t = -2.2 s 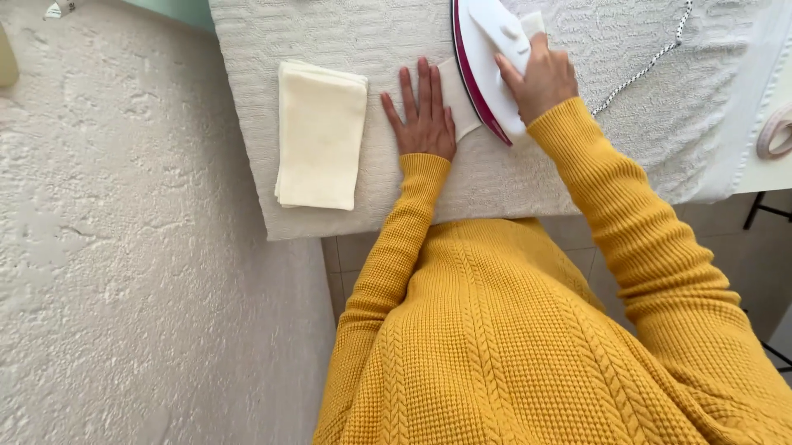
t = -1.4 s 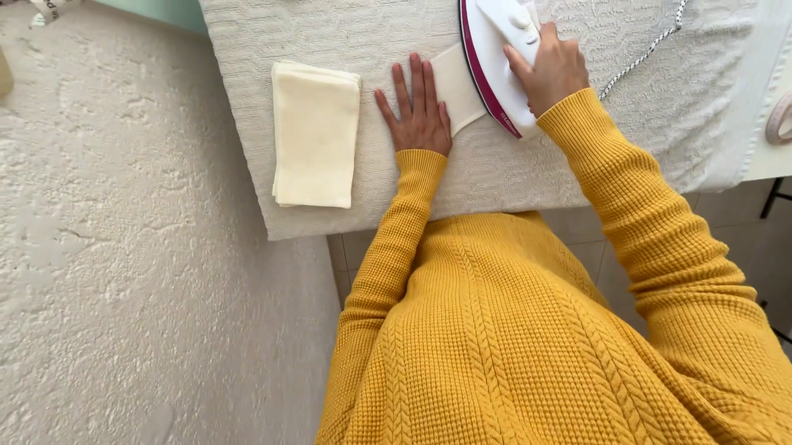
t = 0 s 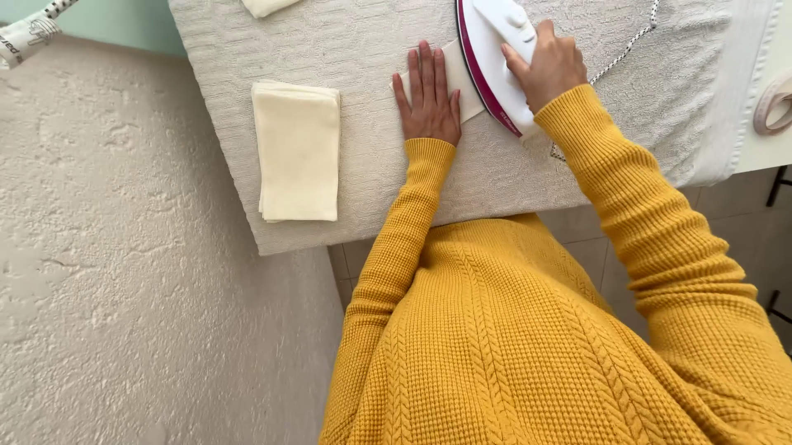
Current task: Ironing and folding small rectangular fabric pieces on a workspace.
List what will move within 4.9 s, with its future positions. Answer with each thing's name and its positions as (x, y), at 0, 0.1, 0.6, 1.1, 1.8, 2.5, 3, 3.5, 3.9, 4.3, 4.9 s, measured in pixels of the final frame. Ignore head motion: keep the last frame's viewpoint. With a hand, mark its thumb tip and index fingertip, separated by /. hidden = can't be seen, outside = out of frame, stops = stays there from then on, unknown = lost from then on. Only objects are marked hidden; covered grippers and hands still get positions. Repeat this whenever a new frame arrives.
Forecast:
white and magenta iron: (500, 49) (497, 43) (509, 40) (520, 48) (526, 36) (561, 36) (500, 48) (446, 82) (434, 81) (433, 79) (508, 54)
cream fabric rectangle: (463, 74) (458, 69) (472, 60) (477, 60) (480, 52) (504, 51) (492, 79) stops
left hand: (456, 85)/(434, 47) (458, 87)/(435, 50) (459, 83)/(436, 46) (461, 81)/(438, 43) (462, 81)/(441, 43) (461, 82)/(441, 43) (408, 136)/(389, 105) (397, 140)/(383, 108) stops
right hand: (506, 49)/(538, 37) (499, 33)/(529, 21) (514, 33)/(549, 20) (527, 40)/(556, 37) (534, 23)/(560, 36) (570, 18)/(596, 13) (502, 47)/(534, 39) (448, 93)/(480, 74) (439, 87)/(473, 74) (437, 82)/(472, 72) (513, 43)/(551, 28)

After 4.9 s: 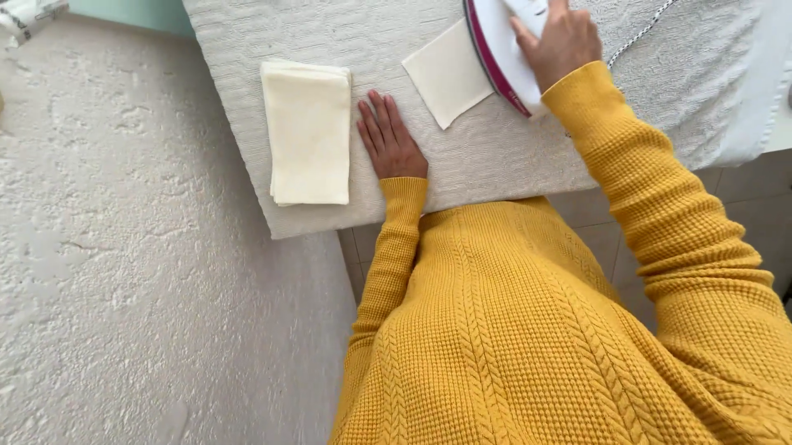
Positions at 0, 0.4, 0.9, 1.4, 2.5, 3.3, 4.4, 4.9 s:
white and magenta iron: (510, 35) outside outside outside (575, 16) (489, 54) (455, 80) (433, 78)
cream fabric rectangle: (463, 64) (484, 57) (495, 54) (523, 50) (479, 89) (458, 94) (488, 56) (488, 56)
left hand: (398, 129)/(383, 96) (421, 80)/(399, 52) (423, 69)/(404, 54) (433, 57)/(432, 49) (429, 108)/(402, 102) (411, 85)/(403, 94) (407, 87)/(394, 83) (407, 143)/(399, 120)
right hand: (514, 23)/(554, 5) outside (449, 51)/(441, 27) (474, 43)/(462, 9) (581, 19)/(589, 20) (483, 56)/(508, 33) (449, 91)/(477, 70) (433, 86)/(468, 71)

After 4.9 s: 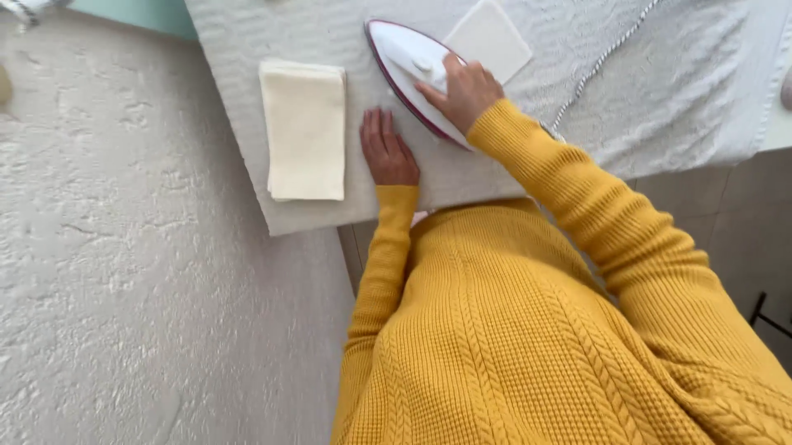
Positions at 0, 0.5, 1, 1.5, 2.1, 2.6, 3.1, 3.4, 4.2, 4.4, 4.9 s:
white and magenta iron: (421, 79) (426, 110) (409, 99) (423, 116) (414, 117) (405, 100) (451, 63) (505, 43) (549, 1) stops
cream fabric rectangle: (475, 52) (475, 52) (475, 52) (475, 52) (475, 52) (475, 52) (435, 89) (454, 88) (381, 133) (317, 149) (286, 142)
left hand: (394, 141)/(387, 119) (393, 138)/(379, 112) (394, 143)/(380, 113) (393, 142)/(381, 112) (392, 138)/(379, 112) (393, 141)/(380, 113) (384, 150)/(407, 106) (403, 110)/(391, 86) (350, 168)/(330, 158) (288, 195)/(263, 191) (233, 196)/(204, 198)
right hand: (419, 86)/(453, 72) (426, 114)/(450, 87) (414, 101)/(440, 84) (432, 115)/(455, 92) (424, 117)/(449, 89) (415, 99)/(447, 87) (463, 60)/(495, 51) (511, 34)/(542, 28) (416, 88)/(392, 66) (314, 104)/(314, 83) outside

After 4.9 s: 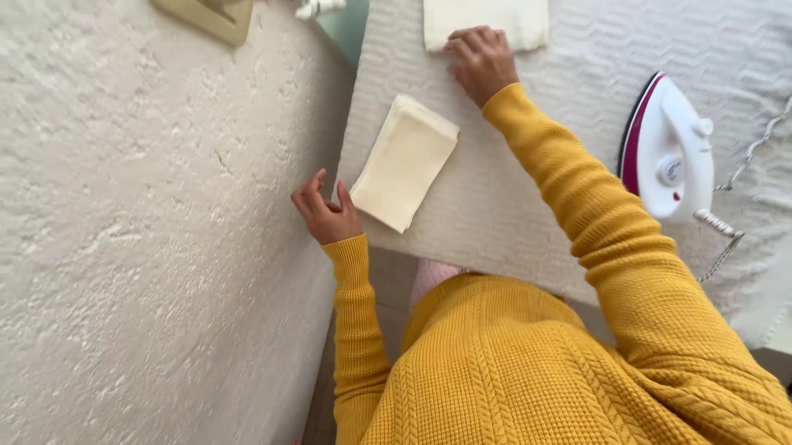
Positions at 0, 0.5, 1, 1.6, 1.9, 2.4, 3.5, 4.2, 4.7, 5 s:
white and magenta iron: (668, 151) (668, 151) (668, 151) (668, 151) (668, 151) (668, 151) (659, 165) (572, 192) (534, 199) (528, 200)
cream fabric rectangle: hidden hidden hidden (461, 7) (466, 16) (530, 191) (534, 187) (518, 187) (551, 177) (551, 177)
loose pile of cream fabric pieces: (485, 21) outside outside (464, 7) (449, 90) stops
left hand: (341, 179)/(321, 170) (432, 56)/(430, 15) outside (426, 64)/(429, 59) (443, 27)/(442, 27) (490, 165)/(485, 152) (496, 193)/(481, 189) (490, 185)/(478, 182) (489, 210)/(471, 192) (471, 201)/(466, 189)
right hand: (449, 59)/(450, 49) (459, 6)/(459, 0) outside (496, 47)/(497, 34) (489, 44)/(497, 30) (582, 156)/(588, 150) (653, 151)/(671, 153) (556, 184)/(579, 179) (522, 195)/(540, 194) (514, 201)/(536, 204)

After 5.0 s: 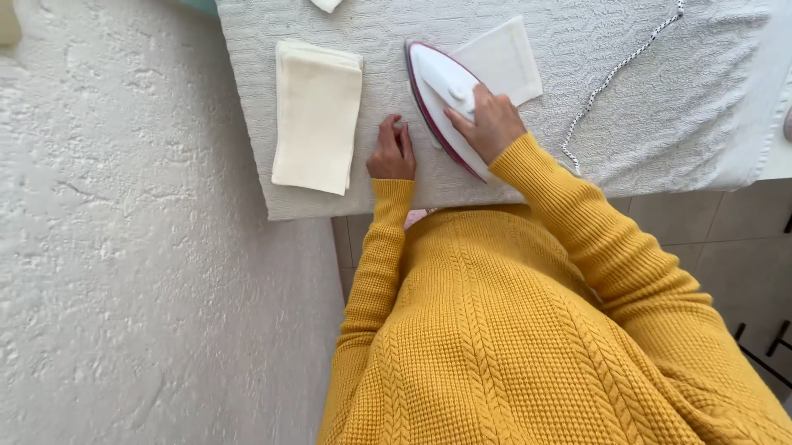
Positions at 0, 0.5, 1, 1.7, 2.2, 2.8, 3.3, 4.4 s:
white and magenta iron: (453, 106) (429, 102) (408, 98) (402, 109) (397, 118) (390, 109) (401, 132) (417, 127)
left hand: (404, 128)/(394, 117) (401, 129)/(389, 118) (390, 129)/(386, 114) (389, 133)/(386, 119) (388, 133)/(385, 117) stops
right hand: (447, 112)/(472, 107) (436, 102)/(461, 94) (429, 101)/(457, 94) (434, 109)/(458, 103) (434, 115)/(462, 107) (434, 110)/(460, 106) (438, 122)/(465, 111) (449, 126)/(475, 115)

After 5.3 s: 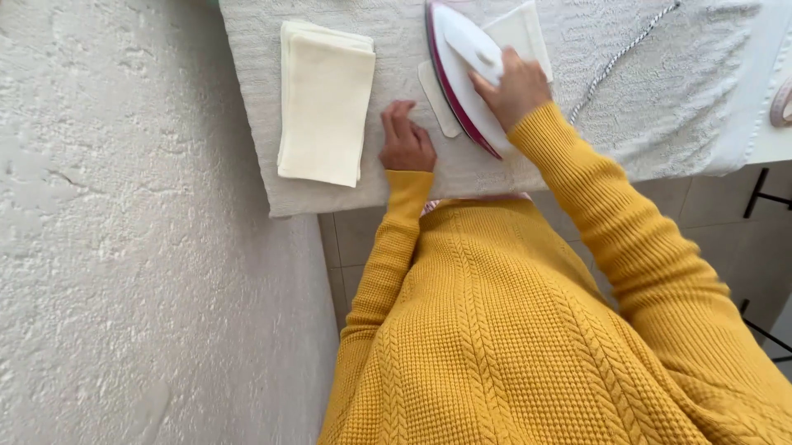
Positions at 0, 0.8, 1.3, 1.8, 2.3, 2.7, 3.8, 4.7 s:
white and magenta iron: (471, 74) (492, 52) (493, 53) (504, 38) (524, 47) (522, 37) (531, 36) (553, 55)
cream fabric rectangle: (505, 47) (462, 74) (463, 68) (472, 63) (484, 60) (482, 62) (487, 63) (493, 67)
left hand: (408, 125)/(405, 105) (454, 91)/(426, 55) (450, 88)/(439, 45) (468, 83)/(443, 45) (471, 79)/(444, 40) (470, 81)/(445, 42) (493, 73)/(469, 28) (452, 102)/(426, 66)
right hand: (471, 73)/(497, 67) (494, 50)/(519, 38) (496, 42)/(523, 35) (510, 34)/(536, 29) (524, 32)/(550, 26) (524, 29)/(550, 24) (531, 22)/(561, 9) (562, 46)/(584, 45)

